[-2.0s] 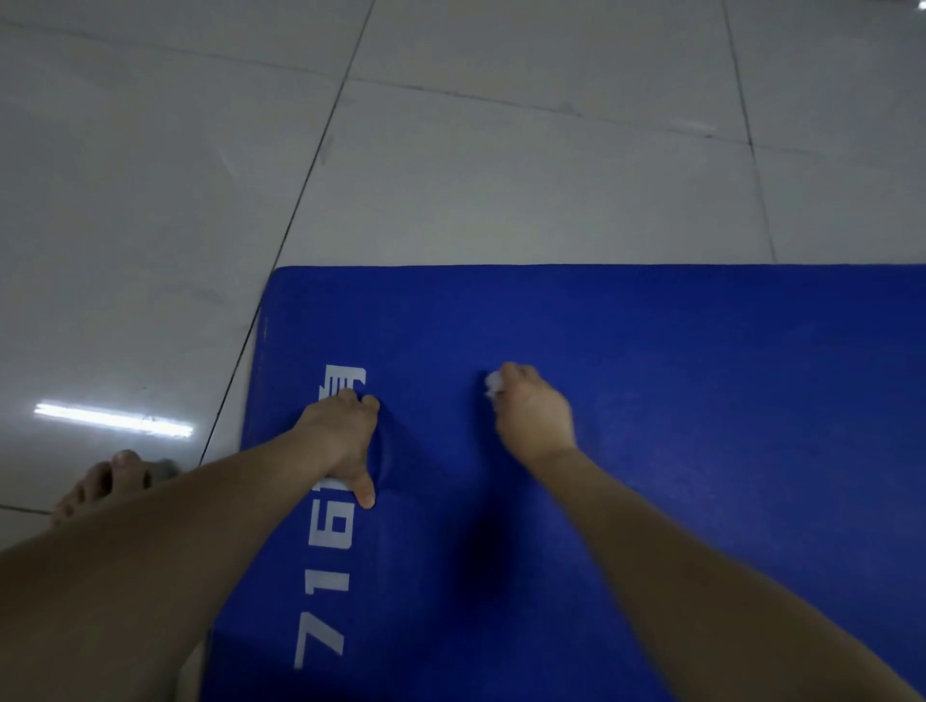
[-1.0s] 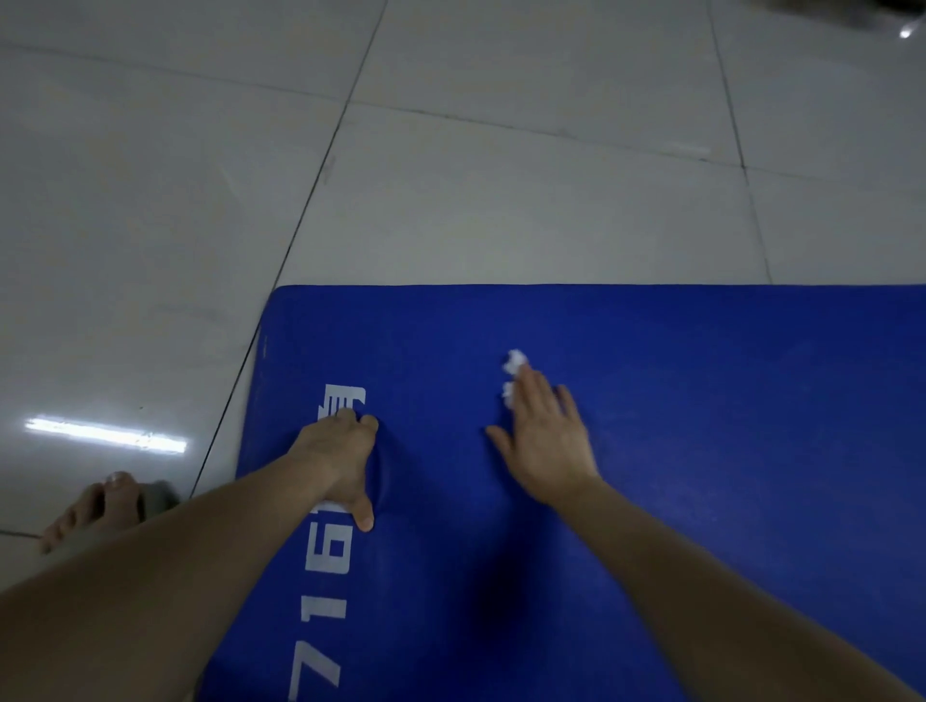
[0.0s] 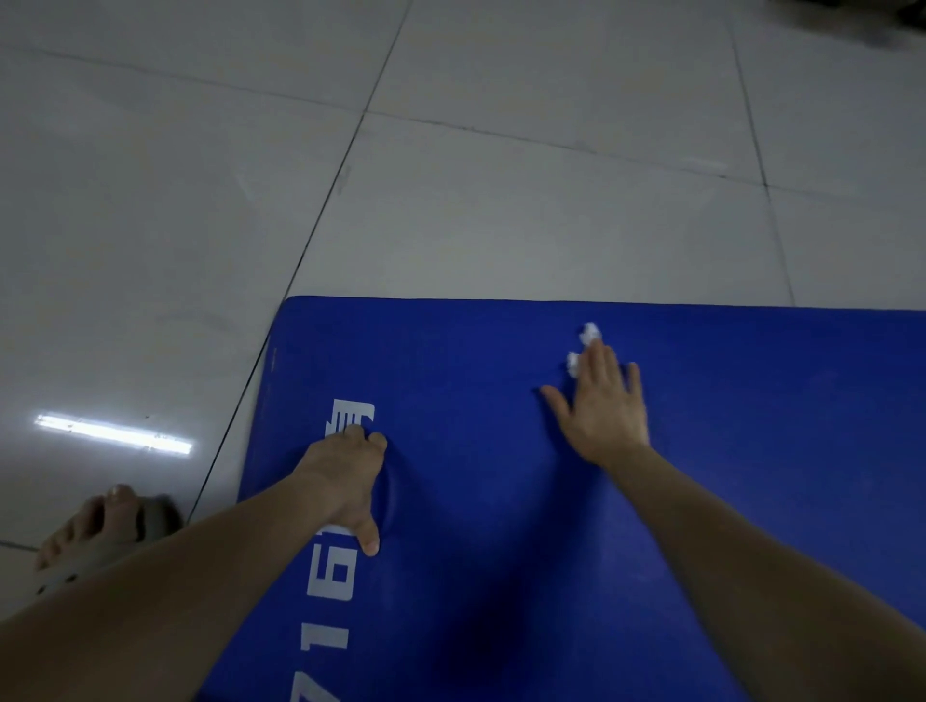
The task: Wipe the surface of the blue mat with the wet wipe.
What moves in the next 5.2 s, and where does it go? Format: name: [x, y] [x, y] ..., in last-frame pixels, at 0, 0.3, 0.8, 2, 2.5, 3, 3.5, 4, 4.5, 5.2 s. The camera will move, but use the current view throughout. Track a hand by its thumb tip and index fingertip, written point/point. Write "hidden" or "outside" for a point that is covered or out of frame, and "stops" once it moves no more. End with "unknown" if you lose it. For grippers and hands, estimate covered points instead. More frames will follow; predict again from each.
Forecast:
white wet wipe: [584, 349] [535, 332] [560, 328] [442, 330] [441, 339] [423, 331] [400, 355] [455, 363] [338, 382] [436, 449]
left hand: [380, 552]/[380, 449] [379, 550]/[379, 448] [380, 549]/[380, 447] [434, 337]/[439, 328] [435, 338]/[440, 313] [418, 309]/[411, 323] [390, 359]/[388, 329] [443, 372]/[446, 360] [331, 368]/[318, 352] [436, 432]/[438, 425]
right hand: [546, 387]/[591, 353] [492, 362]/[540, 333] [528, 365]/[560, 337] [508, 417]/[539, 379] stops

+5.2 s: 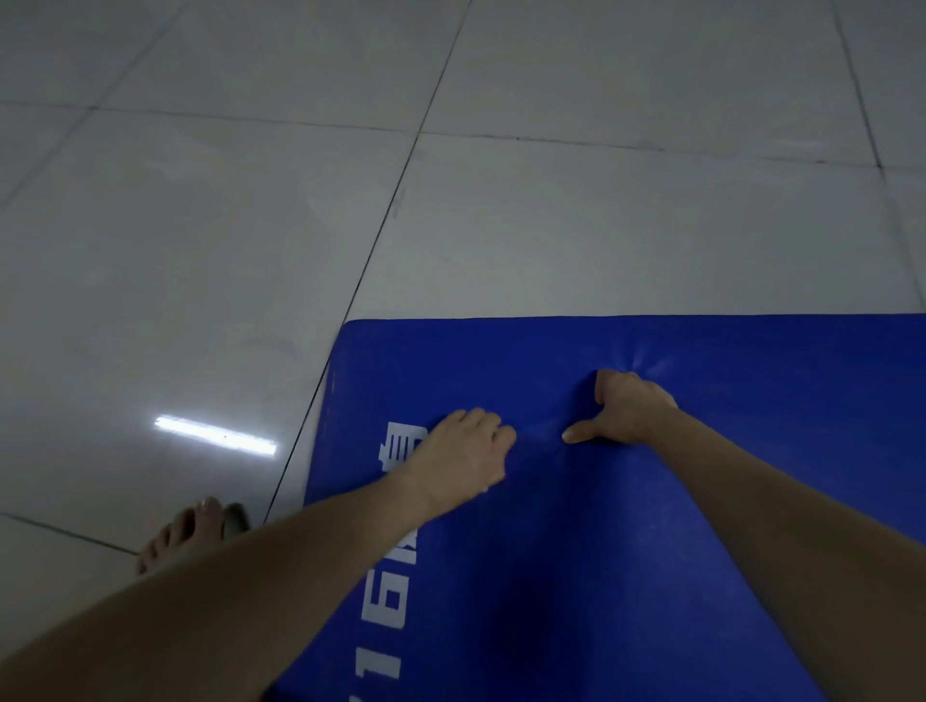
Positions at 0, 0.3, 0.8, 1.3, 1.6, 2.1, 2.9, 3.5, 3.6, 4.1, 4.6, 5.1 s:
white wet wipe: [489, 475] [392, 404] [571, 508] [377, 424] [497, 474] [378, 448] [404, 474] [547, 624] [495, 557] [402, 523] [470, 581] [430, 565]
left hand: [489, 457]/[491, 449] [384, 398]/[376, 400] [556, 507]/[549, 512] [370, 421]/[364, 415] [487, 478]/[487, 481] [373, 443]/[363, 443] [397, 482]/[397, 478] [535, 611]/[536, 595] [482, 558]/[484, 550] [394, 531]/[389, 517] [460, 577]/[457, 560] [428, 570]/[417, 559]
right hand: [561, 437]/[600, 395] [562, 439]/[601, 398] [571, 596]/[614, 511] [565, 586]/[617, 496] [564, 586]/[616, 498] [564, 587]/[612, 499] [563, 585]/[612, 503] [565, 588]/[614, 505] [565, 588]/[614, 505] [551, 646]/[609, 580] outside/[580, 630] outside/[575, 638]

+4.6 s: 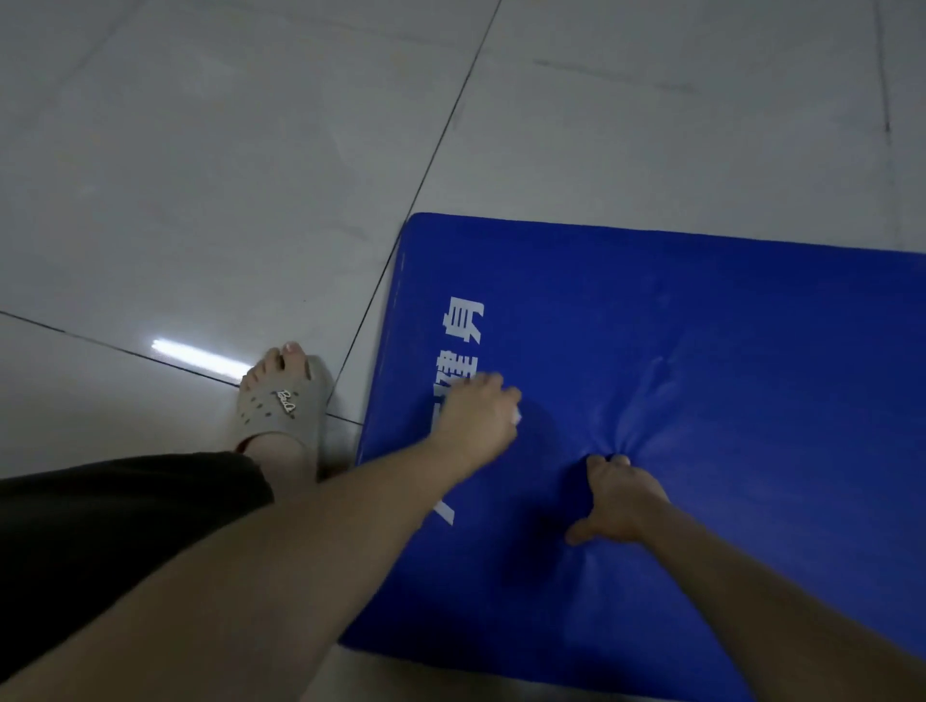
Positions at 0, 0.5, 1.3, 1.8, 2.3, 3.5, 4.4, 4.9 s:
white wet wipe: [515, 415] [483, 403] [452, 387] [447, 404] [443, 422] [502, 510] [516, 554] [429, 460]
left hand: [509, 410]/[504, 402] [483, 405]/[472, 400] [449, 395]/[440, 376] [555, 521]/[553, 508] [445, 422]/[436, 425] [493, 506]/[494, 506] [509, 552]/[505, 547] [430, 459]/[426, 443]
right hand: [562, 539]/[594, 463] [558, 540]/[590, 468] [559, 540]/[588, 472] [560, 537]/[590, 474] [565, 542]/[596, 471] [569, 572]/[614, 494] stops

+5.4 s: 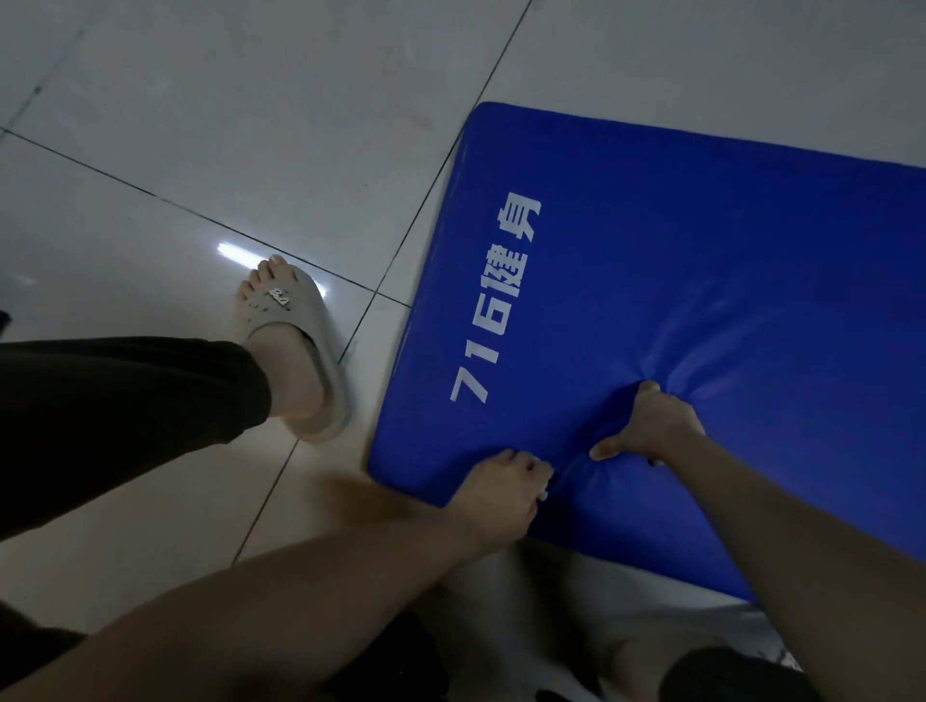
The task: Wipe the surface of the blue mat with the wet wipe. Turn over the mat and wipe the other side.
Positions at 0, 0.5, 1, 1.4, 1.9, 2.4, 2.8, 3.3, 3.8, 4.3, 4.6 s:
blue exercise mat: [778, 336] [778, 336] [778, 336] [778, 336] [778, 336] [778, 336] [816, 378] outside outside outside outside
white wet wipe: [543, 489] [462, 384] [495, 460] [494, 433] [446, 430] [429, 429] [525, 430] [619, 231] outside outside outside
left hand: [538, 490]/[543, 474] [455, 390]/[462, 381] [492, 471]/[509, 460] [491, 440]/[493, 432] [440, 438]/[447, 420] [412, 395]/[414, 401] [441, 340]/[411, 353] [569, 42]/[534, 64] outside outside outside
right hand: [587, 458]/[644, 398] [589, 461]/[642, 402] [589, 460]/[646, 402] [588, 461]/[645, 401] [594, 460]/[650, 401] [424, 439]/[442, 420] [518, 440]/[543, 430] [628, 194]/[638, 219] outside outside outside

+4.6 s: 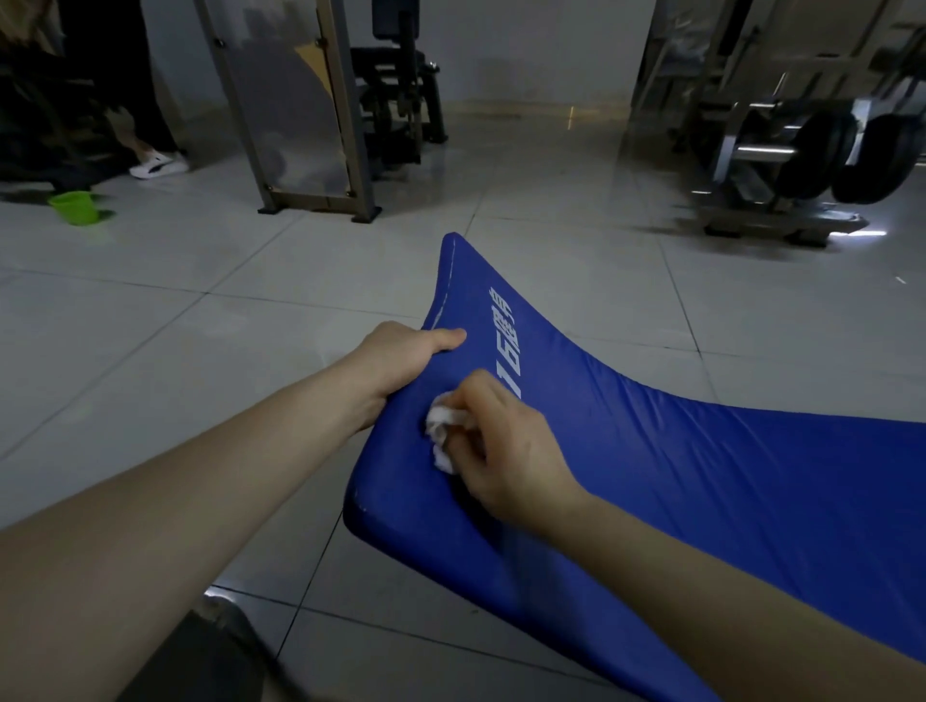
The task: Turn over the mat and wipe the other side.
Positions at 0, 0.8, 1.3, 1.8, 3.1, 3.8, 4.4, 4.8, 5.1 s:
blue exercise mat: [709, 499] [705, 500] [680, 493] [679, 493] [669, 505] [662, 482] stops
white wet wipe: [446, 427] [438, 420] [427, 409] [510, 353] [376, 531] [451, 382] [494, 351] [367, 491] [468, 370]
left hand: [464, 335]/[457, 354] [464, 345]/[473, 358] [460, 329]/[470, 356] [464, 349]/[473, 353] [444, 368]/[455, 376] [458, 328]/[459, 367] [457, 351]/[469, 370] [450, 343]/[455, 352] [445, 353]/[453, 357]
right hand: [452, 424]/[447, 421] [451, 413]/[463, 417] [445, 407]/[434, 422] [529, 359]/[529, 368] [409, 542]/[404, 529] [468, 382]/[464, 385] [507, 351]/[506, 360] [386, 487]/[391, 480] [483, 369]/[488, 379]

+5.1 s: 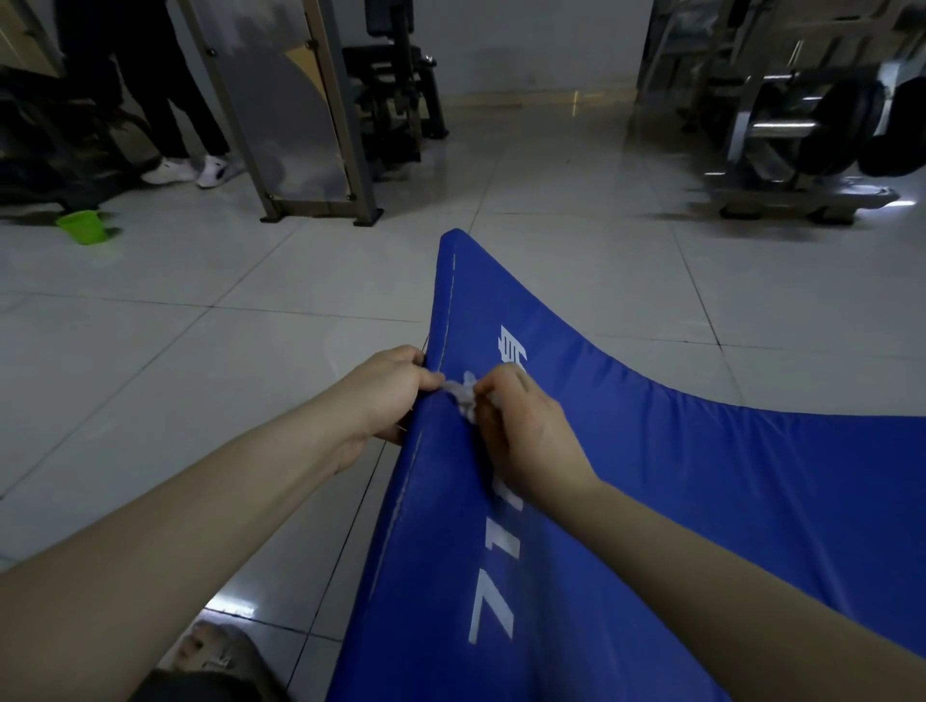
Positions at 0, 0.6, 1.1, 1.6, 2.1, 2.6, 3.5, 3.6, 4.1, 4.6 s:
blue exercise mat: [692, 524] [696, 524] [687, 520] [702, 521] [707, 524] [706, 515] [744, 534] [741, 512] [694, 485] [712, 485]
white wet wipe: [463, 395] [380, 503] [433, 389] [535, 343] [462, 407] [420, 384] [435, 406] [452, 375] [493, 235] [505, 305]
left hand: [438, 377]/[447, 381] [450, 363]/[456, 373] [447, 350]/[455, 370] [461, 332]/[482, 339] [442, 310]/[463, 327] [448, 291]/[462, 310] [495, 292]/[499, 316] [496, 285]/[505, 293] [503, 318]/[489, 299] [485, 319]/[493, 287]
right hand: [479, 394]/[486, 402] [396, 489]/[401, 480] [437, 382]/[441, 401] [547, 343]/[549, 357] [459, 403]/[475, 407] [444, 398]/[432, 402] [456, 445]/[462, 439] [464, 387]/[485, 384] [502, 252]/[505, 253] [505, 334]/[519, 334]

